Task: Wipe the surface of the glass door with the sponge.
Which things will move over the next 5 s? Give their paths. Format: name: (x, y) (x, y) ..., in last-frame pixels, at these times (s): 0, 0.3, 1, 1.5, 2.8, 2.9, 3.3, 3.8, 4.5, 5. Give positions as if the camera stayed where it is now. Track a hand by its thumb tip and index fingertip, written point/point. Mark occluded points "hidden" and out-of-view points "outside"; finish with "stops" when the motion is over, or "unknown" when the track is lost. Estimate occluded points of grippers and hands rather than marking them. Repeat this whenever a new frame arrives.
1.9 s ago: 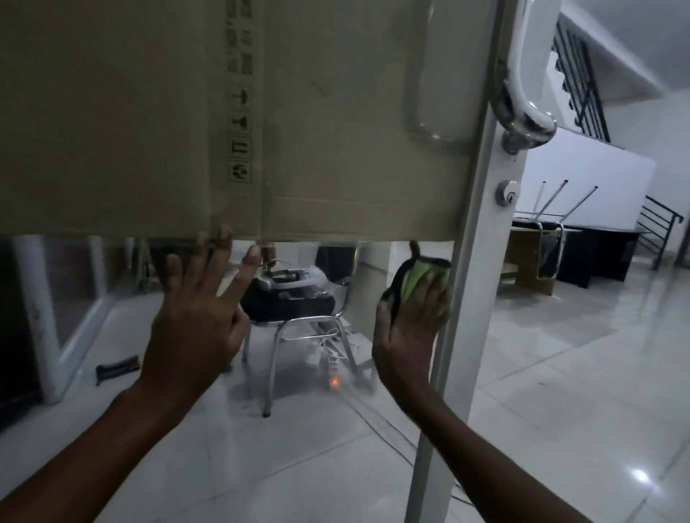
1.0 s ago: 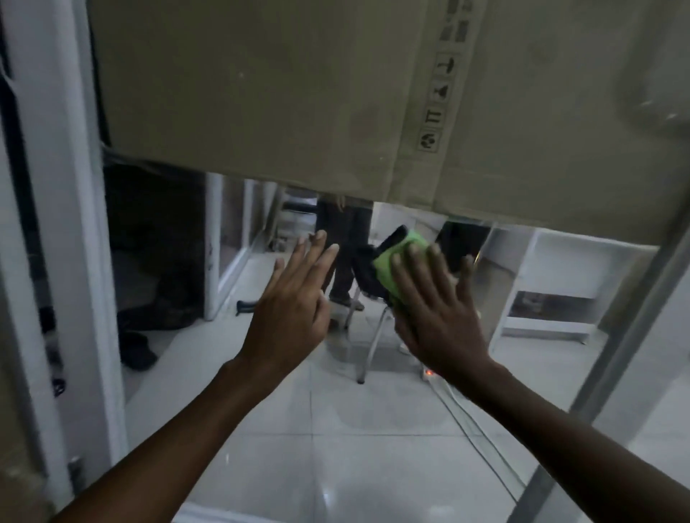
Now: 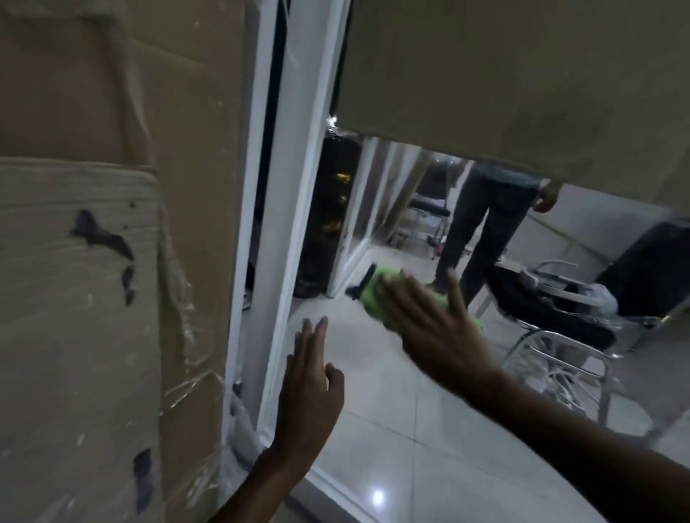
green and black cleaning sponge: (404, 302) (344, 344) (361, 177) (431, 340) (643, 382) (563, 462) outside outside outside outside
left hand: (330, 365)/(328, 315) (270, 352)/(262, 310) (276, 321)/(273, 280) (338, 313)/(347, 270) (553, 342)/(586, 296) (550, 344)/(583, 295) (583, 358)/(603, 304) (659, 401)/outside outside (660, 215)/(681, 161)
right hand: (417, 318)/(383, 285) (363, 355)/(327, 335) (366, 205)/(357, 151) (459, 360)/(418, 318) (642, 417)/(654, 364) (596, 500)/(558, 447) outside outside outside outside

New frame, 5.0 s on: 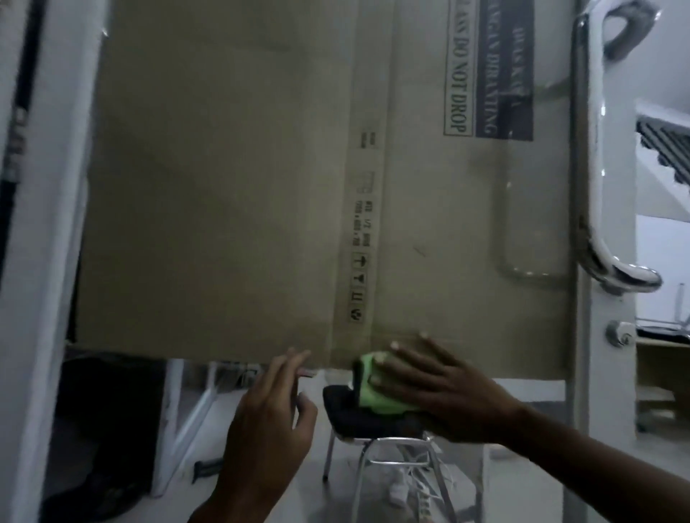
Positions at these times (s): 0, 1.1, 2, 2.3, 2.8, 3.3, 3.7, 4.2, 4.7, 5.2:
green and black cleaning sponge: (386, 384) (224, 235) (316, 46) (332, 44) outside (212, 159) outside outside outside outside
left hand: (304, 396)/(311, 354) (150, 189)/(140, 193) (208, 56)/(203, 37) outside/(263, 6) outside (116, 89)/(120, 56) outside outside outside outside
right hand: (405, 400)/(378, 368) (175, 255)/(140, 240) (331, 63)/(289, 38) (352, 61)/(317, 32) outside (201, 162)/(180, 161) outside (255, 9)/outside outside outside

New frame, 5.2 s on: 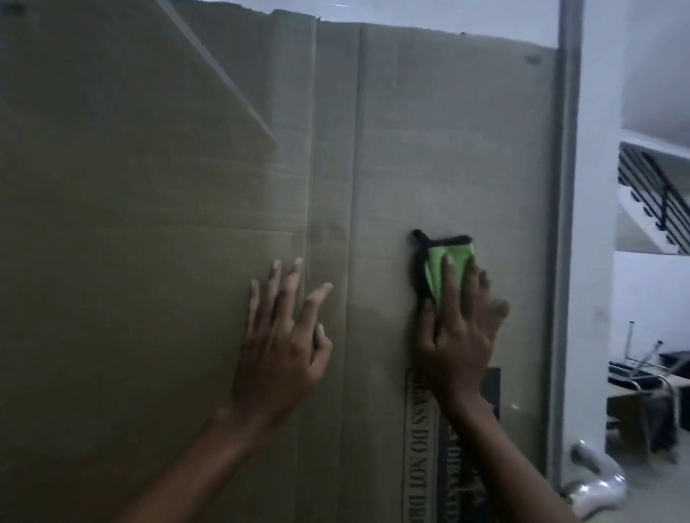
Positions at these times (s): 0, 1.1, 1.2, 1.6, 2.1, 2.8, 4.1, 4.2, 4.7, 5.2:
green and black cleaning sponge: (446, 273) (521, 341) (531, 299) (359, 290) (396, 223) (352, 190) (162, 171) (177, 158) (150, 166) (150, 182)
left hand: (314, 331)/(322, 286) (345, 344)/(333, 296) (344, 345)/(332, 297) (345, 343)/(328, 301) (348, 350)/(332, 300) (320, 313)/(318, 270) (121, 297)/(115, 268) (110, 275)/(107, 242) (182, 192)/(156, 150) (170, 236)/(153, 178)
right hand: (430, 305)/(453, 263) (482, 349)/(526, 332) (492, 300)/(540, 289) (358, 326)/(347, 280) (376, 258)/(393, 208) (336, 229)/(341, 177) (168, 204)/(150, 155) (166, 195)/(169, 140) (250, 200)/(258, 150) (258, 229)/(263, 177)

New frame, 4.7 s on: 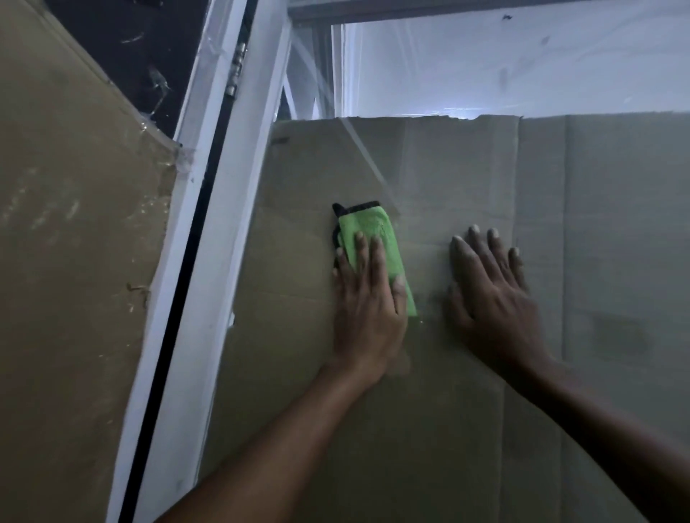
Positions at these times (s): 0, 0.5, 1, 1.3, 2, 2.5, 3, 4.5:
green and black cleaning sponge: (372, 253) (367, 266) (437, 214) (538, 331) (521, 365) (651, 440) (637, 425) outside
left hand: (399, 277)/(375, 239) (378, 315)/(368, 262) (453, 250)/(443, 207) (536, 394)/(558, 334) (522, 439)/(537, 370) (648, 514)/(660, 443) (639, 485)/(643, 411) (530, 448)/(508, 395)
right hand: (457, 285)/(463, 238) (462, 315)/(469, 264) (548, 394)/(552, 335) (593, 428)/(614, 363) (597, 450)/(614, 389) outside outside/(679, 468) outside

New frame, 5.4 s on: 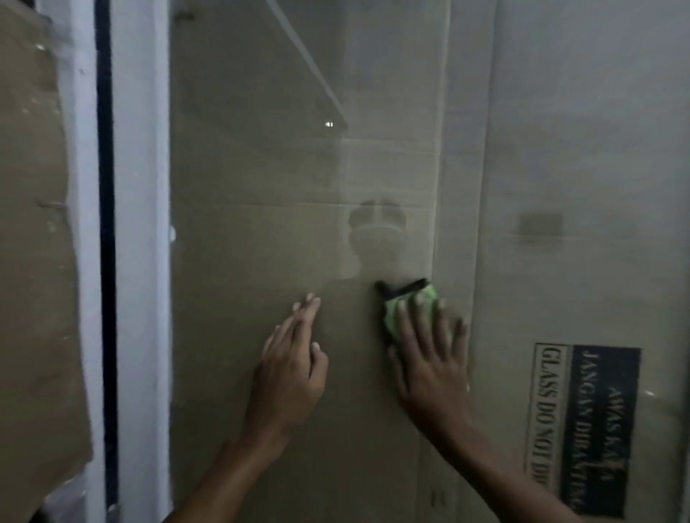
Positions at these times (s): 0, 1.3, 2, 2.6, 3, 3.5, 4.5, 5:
green and black cleaning sponge: (413, 315) (194, 244) (215, 338) (275, 157) (317, 231) (310, 295) (567, 216) (635, 263)
left hand: (314, 348)/(318, 301) (167, 364)/(158, 325) (164, 352)/(143, 318) (193, 345)/(171, 311) (257, 348)/(243, 308) (313, 334)/(303, 284) (439, 343)/(421, 294) (448, 337)/(422, 291)
right hand: (391, 350)/(403, 304) (207, 267)/(180, 238) (215, 365)/(181, 350) (284, 189)/(275, 139) (328, 257)/(306, 217) (320, 316)/(316, 283) (554, 255)/(577, 202) (611, 286)/(646, 250)

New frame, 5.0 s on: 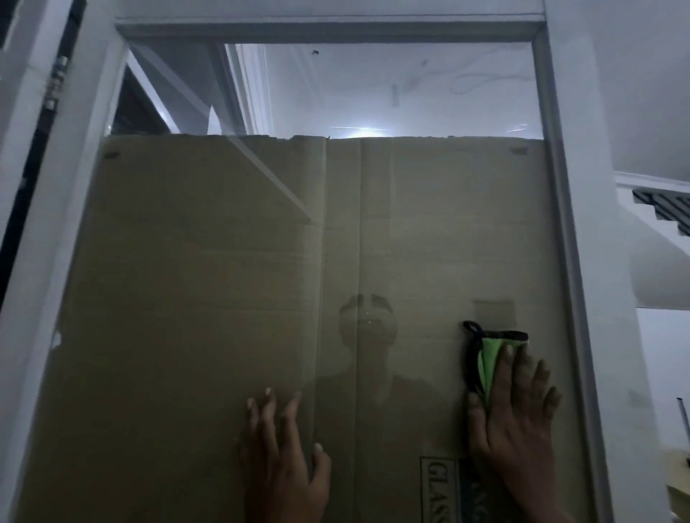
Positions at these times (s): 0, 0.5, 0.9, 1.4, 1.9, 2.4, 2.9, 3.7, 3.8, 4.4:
green and black cleaning sponge: (498, 366) (416, 303) (301, 246) (211, 202) (102, 234) (83, 364) (82, 303) (108, 359) (86, 399) (211, 360)
left hand: (318, 453)/(300, 398) (250, 440)/(257, 390) (151, 428)/(159, 377) (97, 430)/(99, 385) (72, 430)/(71, 380) (33, 472)/(53, 418) (12, 485)/(25, 435) outside outside outside/(101, 473)
right hand: (477, 391)/(509, 352) (388, 331)/(425, 288) (281, 275)/(306, 234) (195, 228)/(215, 188) (92, 262)/(99, 223) (99, 383)/(71, 355) (77, 334)/(70, 297) (111, 395)/(98, 344) (86, 438)/(68, 390) (211, 395)/(212, 346)

